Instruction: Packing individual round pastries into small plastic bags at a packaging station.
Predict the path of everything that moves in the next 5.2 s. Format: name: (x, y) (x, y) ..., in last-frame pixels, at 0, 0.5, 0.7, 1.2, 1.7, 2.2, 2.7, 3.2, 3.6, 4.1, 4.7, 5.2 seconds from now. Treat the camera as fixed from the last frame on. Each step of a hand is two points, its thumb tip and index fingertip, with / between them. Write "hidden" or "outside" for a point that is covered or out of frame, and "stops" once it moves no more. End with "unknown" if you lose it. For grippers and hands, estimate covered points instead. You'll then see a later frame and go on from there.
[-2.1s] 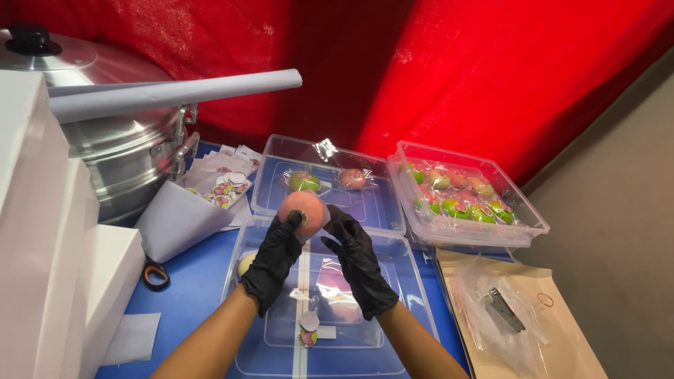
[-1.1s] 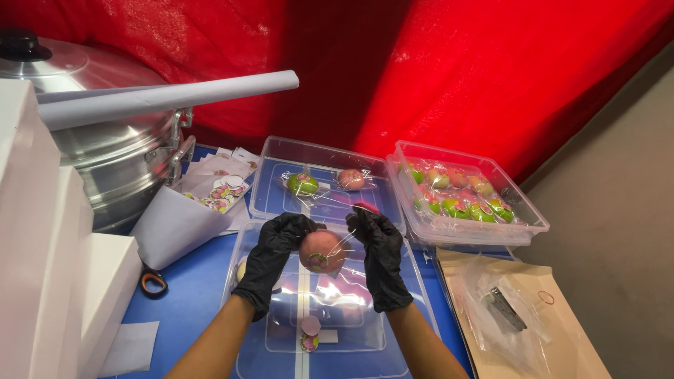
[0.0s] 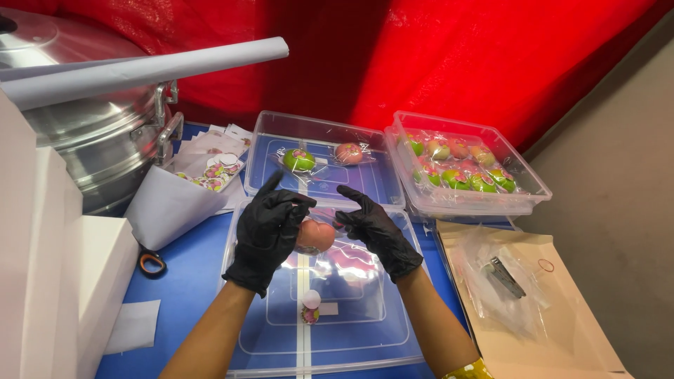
pink round pastry in clear bag: (315, 235) (312, 233) (307, 241) (328, 212) (320, 213) (303, 176) (298, 166) (299, 176) stops
small clear plastic bag: (342, 268) (342, 268) (342, 268) (342, 268) (342, 268) (342, 261) (332, 241) (342, 213) (341, 216) (324, 204) stops
left hand: (306, 205)/(310, 215) (296, 193)/(304, 203) (296, 196)/(292, 205) (296, 201)/(303, 197) (302, 207)/(299, 193) (307, 172)/(294, 171) (311, 160)/(284, 154) (335, 211)/(334, 201) (321, 211)/(320, 204) (295, 188)/(290, 187) (301, 191)/(296, 191) (287, 188)/(278, 174)
right hand: (339, 214)/(344, 189) (323, 229)/(320, 193) (311, 245)/(309, 219) (335, 212)/(340, 195) (321, 213)/(327, 199) (342, 262)/(345, 235) (346, 233)/(349, 233) (349, 202)/(352, 205) (354, 194)/(362, 199) (347, 203)/(350, 187) (360, 192)/(355, 191) (366, 187)/(364, 189)

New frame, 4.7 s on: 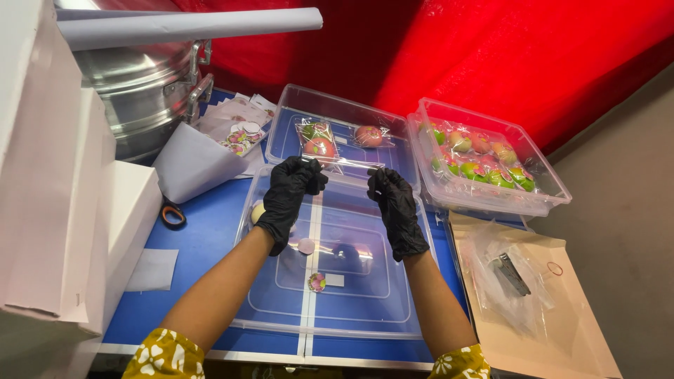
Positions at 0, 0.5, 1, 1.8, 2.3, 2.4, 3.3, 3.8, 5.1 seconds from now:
small clear plastic bag: (344, 172) (342, 174) (344, 192) (341, 216) (338, 218) (337, 218) (335, 214) (345, 213) (353, 201)
left hand: (322, 164)/(318, 164) (310, 159)/(303, 145) (345, 175)/(346, 163) (347, 183)/(353, 181) (351, 191)/(353, 193) (351, 193)/(354, 194) (344, 189)/(339, 185) (347, 219)/(344, 209) (348, 214)/(342, 203)
right hand: (379, 173)/(374, 171) (386, 168)/(384, 170) (343, 181)/(354, 164) (351, 179)/(353, 181) (352, 181)/(358, 181) (354, 180)/(356, 184) (347, 183)/(352, 180) (399, 163)/(388, 167) (385, 170)/(386, 170)

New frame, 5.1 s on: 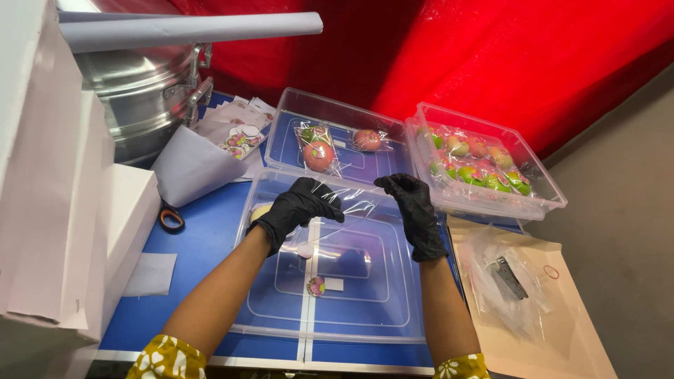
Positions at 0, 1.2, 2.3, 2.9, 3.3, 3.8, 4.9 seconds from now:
small clear plastic bag: (350, 202) (337, 213) (343, 203) (354, 164) (351, 166) (320, 180) (357, 187)
left hand: (344, 216)/(338, 204) (338, 182)/(338, 175) (350, 191)/(350, 181) (340, 170)/(298, 122) (311, 162)/(297, 141) (276, 148)/(292, 144) (317, 166)/(319, 167)
right hand: (381, 171)/(382, 172) (332, 208)/(334, 204) (329, 213)/(331, 202) (358, 174)/(361, 166) (381, 167)/(381, 160) (318, 206)/(324, 189) (361, 192)/(345, 176)

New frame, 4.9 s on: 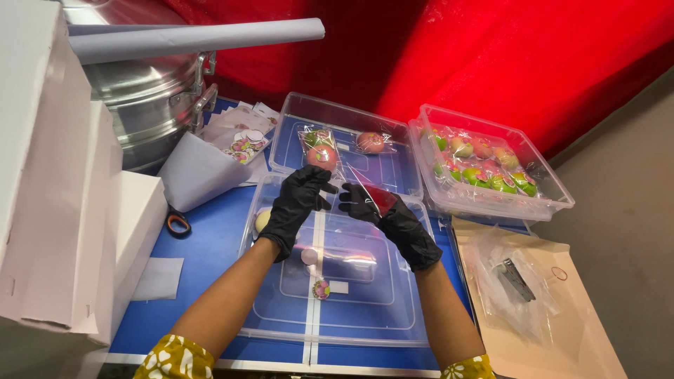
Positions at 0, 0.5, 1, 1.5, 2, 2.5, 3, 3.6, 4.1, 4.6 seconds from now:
small clear plastic bag: (360, 192) (361, 191) (356, 207) (350, 194) (340, 192) (337, 188) (326, 180) (277, 163) (271, 163) (256, 165)
pale yellow round pastry on paper liner: (265, 220) (265, 220) (265, 220) (265, 220) (265, 220) (265, 220) (271, 225) (277, 230) (277, 229) (317, 221)
left hand: (321, 171)/(322, 172) (328, 185)/(327, 177) (320, 182)/(332, 172) (309, 161)/(314, 158) (312, 171)/(304, 164) (291, 153)/(311, 153) (298, 165)/(292, 159) (238, 150)/(258, 152) (234, 154)/(249, 150) (237, 158)/(228, 152)
right hand: (364, 197)/(348, 181) (357, 207)/(344, 183) (342, 217)/(335, 188) (350, 188)/(332, 166) (334, 195)/(327, 174) (324, 196)/(321, 171) (319, 194)/(318, 184) (276, 221)/(296, 225) (260, 235)/(283, 218) (314, 225)/(319, 197)

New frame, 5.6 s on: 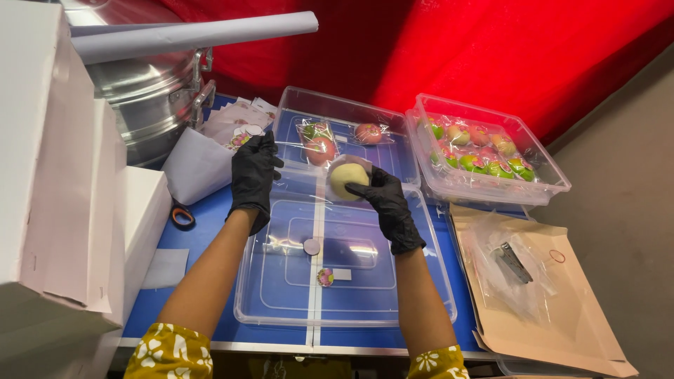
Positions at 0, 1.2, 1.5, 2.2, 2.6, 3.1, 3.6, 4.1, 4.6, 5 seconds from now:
small clear plastic bag: (284, 160) (315, 251) (314, 250) (330, 134) (328, 194) (346, 117) (348, 197) (344, 226) (346, 241) (348, 238)
pale yellow round pastry on paper liner: (349, 181) (379, 231) (383, 224) (401, 196) (353, 230) (369, 209) (387, 200) (377, 192) (372, 200) (375, 208)
left hand: (272, 131)/(276, 142) (342, 220)/(350, 214) (337, 210)/(347, 200) (331, 156)/(330, 154) (327, 184)/(328, 181) (345, 144)/(343, 134) (339, 198)/(335, 198) (348, 196)/(339, 196) (352, 202)/(347, 198) (359, 210)/(356, 206)
right hand: (345, 185)/(357, 164) (375, 229)/(379, 224) (378, 223)/(381, 217) (407, 206)/(398, 174) (355, 242)/(334, 182) (362, 224)/(357, 164) (383, 203)/(388, 189) (373, 189)/(382, 188) (360, 196)/(377, 190) (361, 205)/(383, 196)

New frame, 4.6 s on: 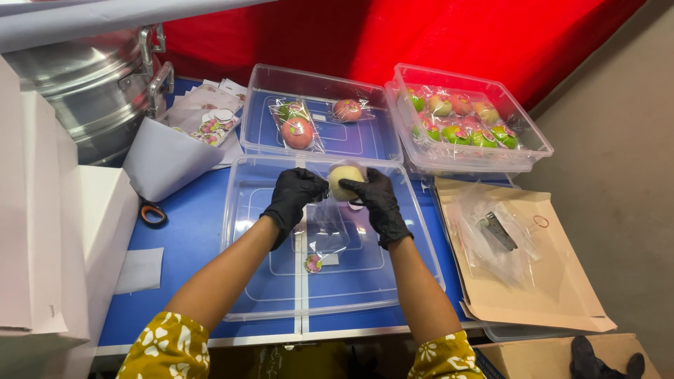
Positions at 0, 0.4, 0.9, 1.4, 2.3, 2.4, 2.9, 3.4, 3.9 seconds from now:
small clear plastic bag: (326, 225) (329, 221) (324, 212) (314, 224) (321, 219) (320, 219) (321, 214) (323, 208) (325, 218)
pale yellow round pastry on paper liner: (347, 182) (352, 190) (359, 185) (341, 198) (343, 201) (345, 195) (335, 193) (345, 191) (344, 194)
left hand: (329, 184)/(324, 181) (338, 193)/(334, 189) (338, 189)/(331, 186) (323, 204)/(322, 201) (330, 192)/(329, 192) (330, 190)/(329, 190) (331, 191)/(327, 187) (334, 178)/(332, 179) (329, 179)/(329, 176)
right hand: (335, 178)/(354, 171) (338, 187)/(362, 176) (349, 180)/(366, 173) (335, 188)/(341, 185) (334, 192)/(350, 187) (340, 185)/(353, 183) (338, 186)/(341, 186) (348, 185)/(353, 186) (340, 188)/(349, 185)

